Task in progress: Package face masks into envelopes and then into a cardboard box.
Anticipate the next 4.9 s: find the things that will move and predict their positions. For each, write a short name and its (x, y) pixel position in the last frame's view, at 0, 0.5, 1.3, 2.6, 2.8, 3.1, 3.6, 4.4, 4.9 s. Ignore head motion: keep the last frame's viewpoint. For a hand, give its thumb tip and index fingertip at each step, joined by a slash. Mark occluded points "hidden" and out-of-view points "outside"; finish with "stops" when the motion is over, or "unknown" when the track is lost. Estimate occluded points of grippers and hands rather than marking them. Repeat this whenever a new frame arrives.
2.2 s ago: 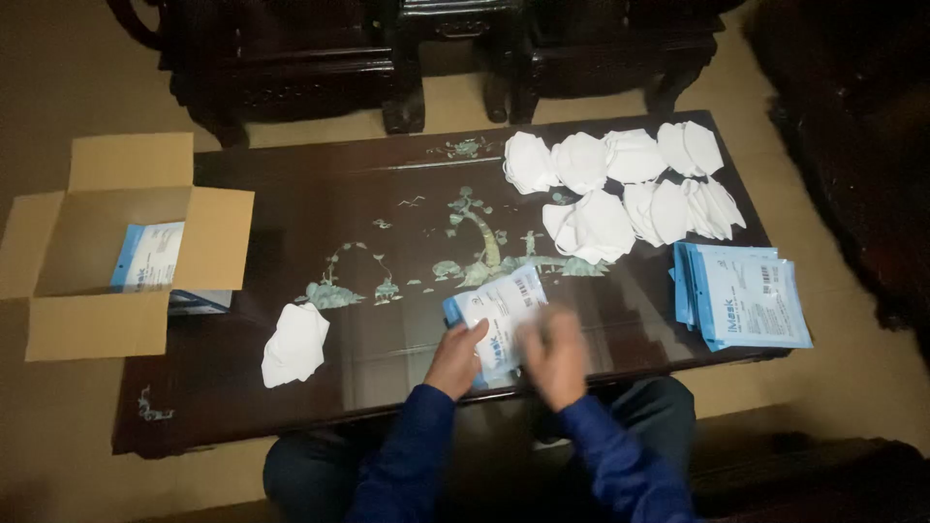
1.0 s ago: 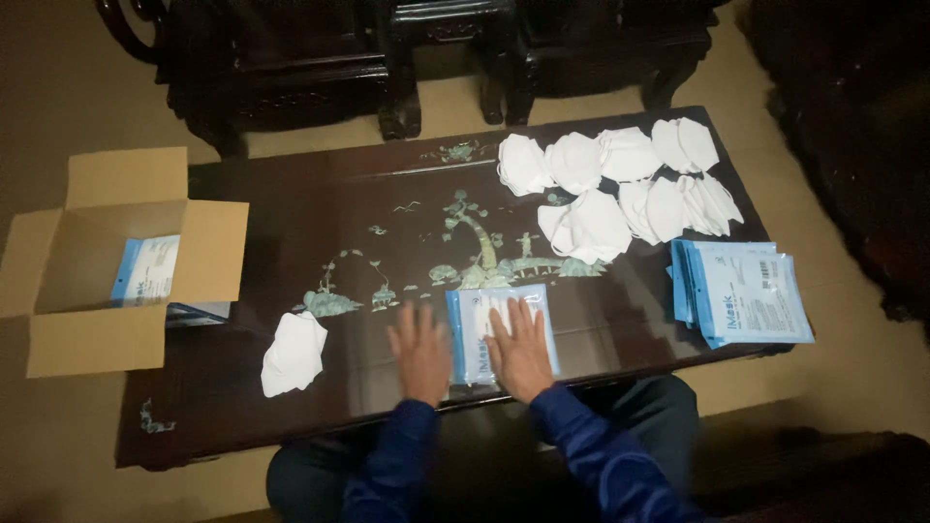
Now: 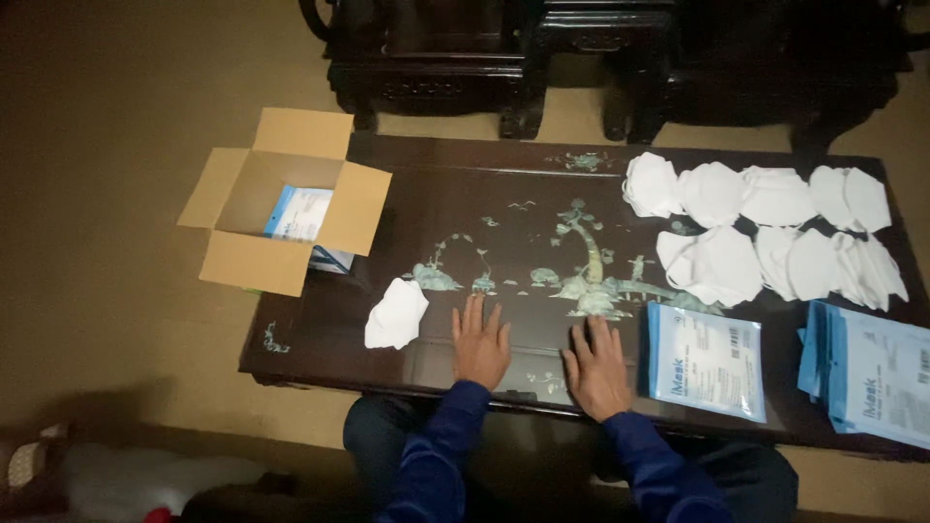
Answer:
blue and white mask envelope: (705, 362) (705, 362) (705, 362) (705, 362) (703, 357) (669, 347) (638, 340) (591, 345) (592, 343)
white folded face mask: (395, 312) (398, 307) (534, 340) (534, 345) (538, 348) (571, 351) (590, 359) hidden hidden
left hand: (507, 325)/(497, 308) (411, 311)/(372, 301) (532, 341)/(526, 320) (536, 327)/(534, 330) (539, 331)/(538, 333) (577, 335)/(574, 340) (604, 348)/(589, 347) (595, 346)/(584, 342) (574, 342)/(562, 337)
right hand: (566, 351)/(573, 324) (565, 350)/(573, 326) (541, 348)/(541, 331) (648, 331)/(660, 329) (649, 359)/(681, 344) (633, 356)/(641, 350) (610, 352)/(617, 354) (637, 346)/(666, 335) (608, 355)/(619, 346)

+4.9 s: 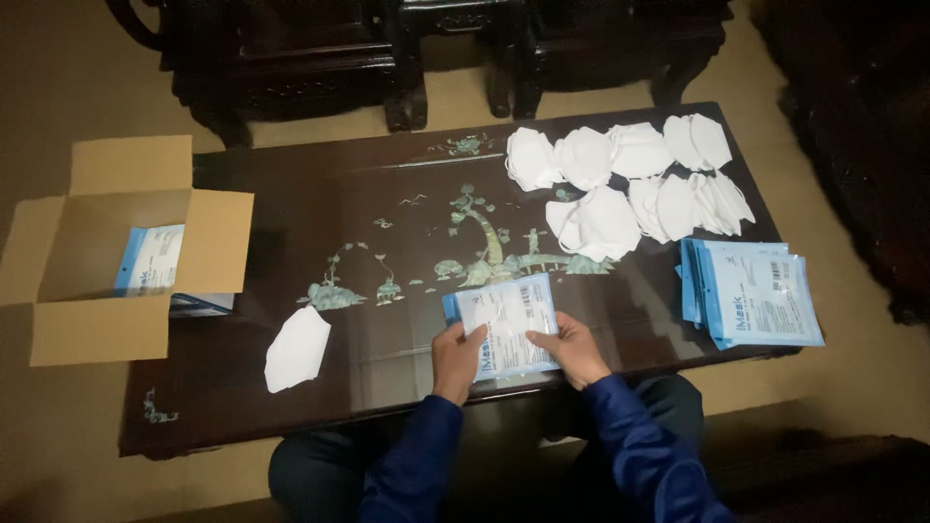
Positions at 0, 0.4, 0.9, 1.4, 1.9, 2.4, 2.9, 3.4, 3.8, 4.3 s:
blue and white mask envelope: (503, 327) (499, 326) (555, 321) (617, 318) stops
white folded face mask: (298, 349) (298, 349) (298, 349) (298, 349) (300, 344) (300, 343) (302, 342) (322, 340) (445, 332) (457, 305)
left hand: (490, 328)/(479, 325) (480, 331)/(476, 331) (430, 338)/(407, 315) (428, 336)/(404, 317) (314, 352)/(281, 346) (314, 352)/(278, 350) (323, 355)/(278, 347) (327, 354)/(318, 361) (430, 315)/(424, 313) (450, 328)/(449, 323)
right hand: (521, 334)/(530, 322) (524, 322)/(547, 296) (538, 330)/(539, 303) (536, 325)/(535, 298) (484, 339)/(486, 312) (484, 338)/(485, 313) (484, 339)/(485, 314) (482, 341)/(484, 305) (456, 332)/(459, 329) (465, 329)/(464, 320)

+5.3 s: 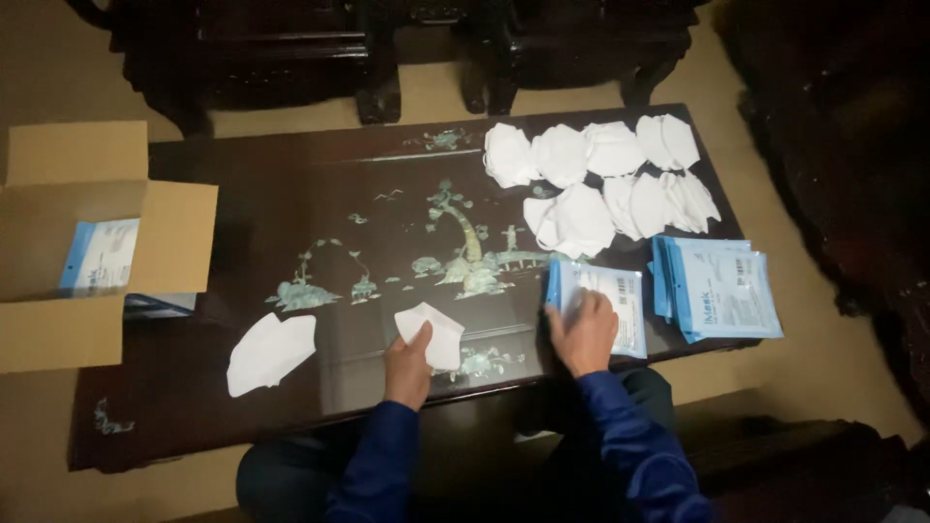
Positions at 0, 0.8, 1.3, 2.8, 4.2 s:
blue and white mask envelope: (597, 305) (518, 310) (509, 316) (496, 324) (590, 306)
white folded face mask: (430, 334) (465, 341) hidden hidden hidden
white folded face mask: (275, 354) (275, 354) (275, 354) (275, 354) (305, 341)
left hand: (430, 321)/(429, 322) (466, 329)/(463, 333) (458, 301)/(478, 304) (435, 327)/(427, 308) (303, 348)/(293, 347)
right hand: (549, 311)/(583, 291) (504, 328)/(506, 320) (482, 341)/(494, 322) (482, 331)/(488, 303) (461, 331)/(471, 297)

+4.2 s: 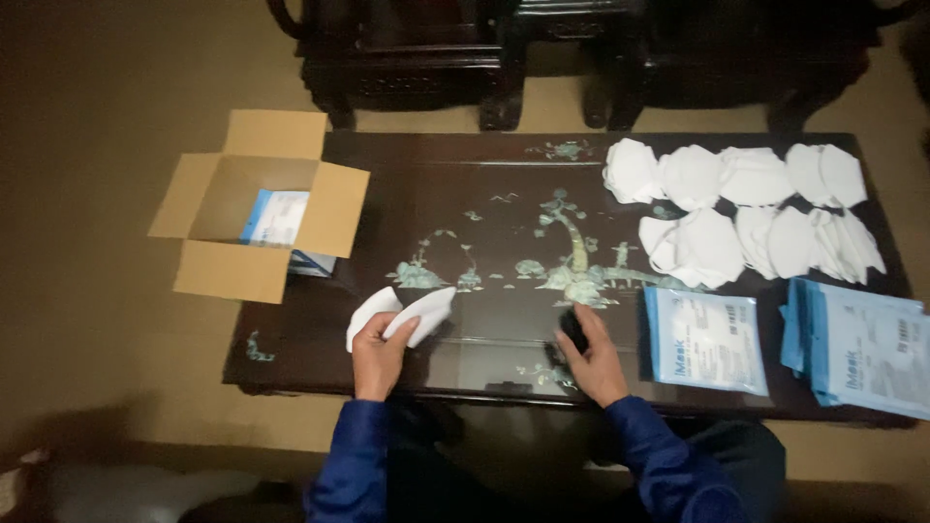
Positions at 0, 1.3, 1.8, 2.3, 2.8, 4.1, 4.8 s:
blue and white mask envelope: (705, 340) (705, 340) (704, 339) (634, 331) (616, 332) (582, 335) (693, 340)
white folded face mask: (421, 314) (524, 329) (528, 334) (570, 336) (576, 339) hidden hidden
left hand: (414, 321)/(406, 318) (509, 299)/(528, 302) (530, 323)/(528, 324) (579, 329)/(575, 335) (590, 327)/(589, 337) (552, 335)/(538, 300) (492, 323)/(476, 303)
right hand: (560, 336)/(575, 305) (543, 328)/(549, 326) (653, 343)/(687, 324) (608, 341)/(613, 331) (590, 340)/(599, 339) (565, 341)/(573, 318) (669, 334)/(689, 307)

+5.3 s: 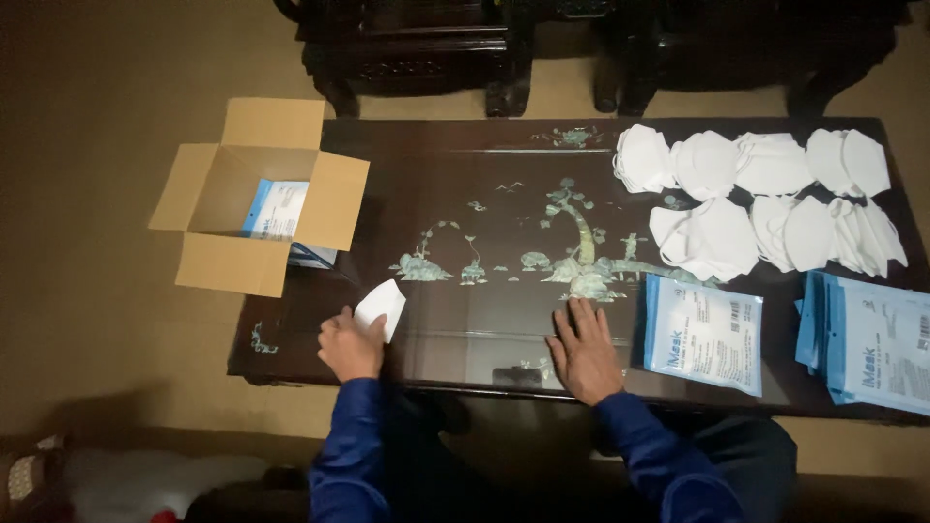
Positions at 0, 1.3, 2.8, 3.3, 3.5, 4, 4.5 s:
white folded face mask: (379, 309) (540, 303) (541, 331) (541, 332) (544, 335) (542, 327) (554, 332)
left hand: (388, 321)/(347, 309) (532, 314)/(521, 311) (525, 314)/(536, 311) (541, 319)/(542, 322) (543, 322)/(544, 326) (536, 326)/(540, 319) (556, 341)/(550, 322)
right hand: (548, 340)/(556, 313) (549, 320)/(549, 319) (557, 331)/(566, 326) (664, 324)/(694, 314) (603, 338)/(608, 333) (566, 329)/(583, 339) (567, 344)/(576, 342)

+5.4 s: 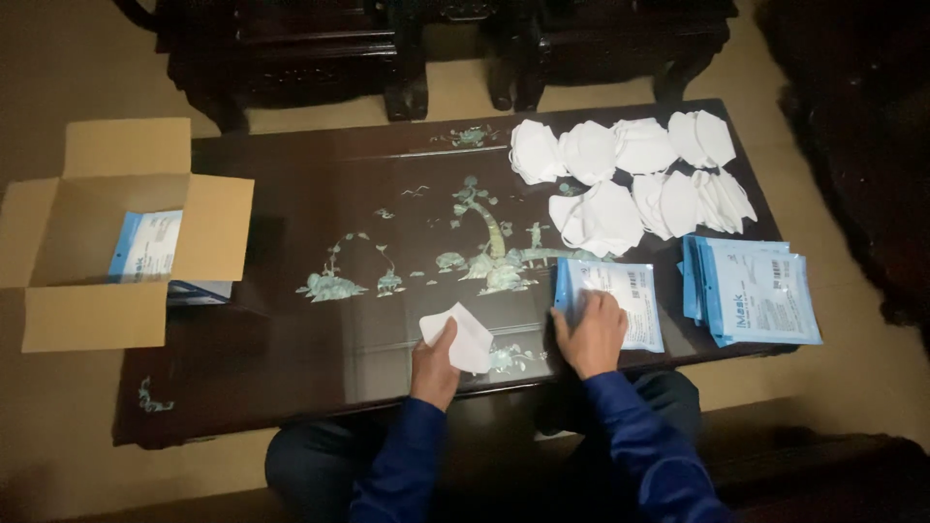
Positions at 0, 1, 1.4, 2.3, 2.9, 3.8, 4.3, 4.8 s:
blue and white mask envelope: (609, 304) (543, 307) (531, 323) (486, 321) (477, 314) (475, 311) (172, 230) (118, 231)
white folded face mask: (458, 337) (502, 334) hidden hidden hidden hidden hidden hidden
left hand: (455, 318)/(456, 319) (508, 319)/(500, 325) (485, 295)/(506, 315) (470, 317)/(462, 317) (469, 327)/(462, 300) (451, 325)/(447, 330) (160, 272)/(122, 275) (102, 251)/(65, 226)
right hand: (554, 314)/(584, 294) (532, 324)/(540, 320) (504, 337)/(511, 342) (506, 323)/(514, 307) (477, 329)/(479, 303) (517, 305)/(538, 281) stops

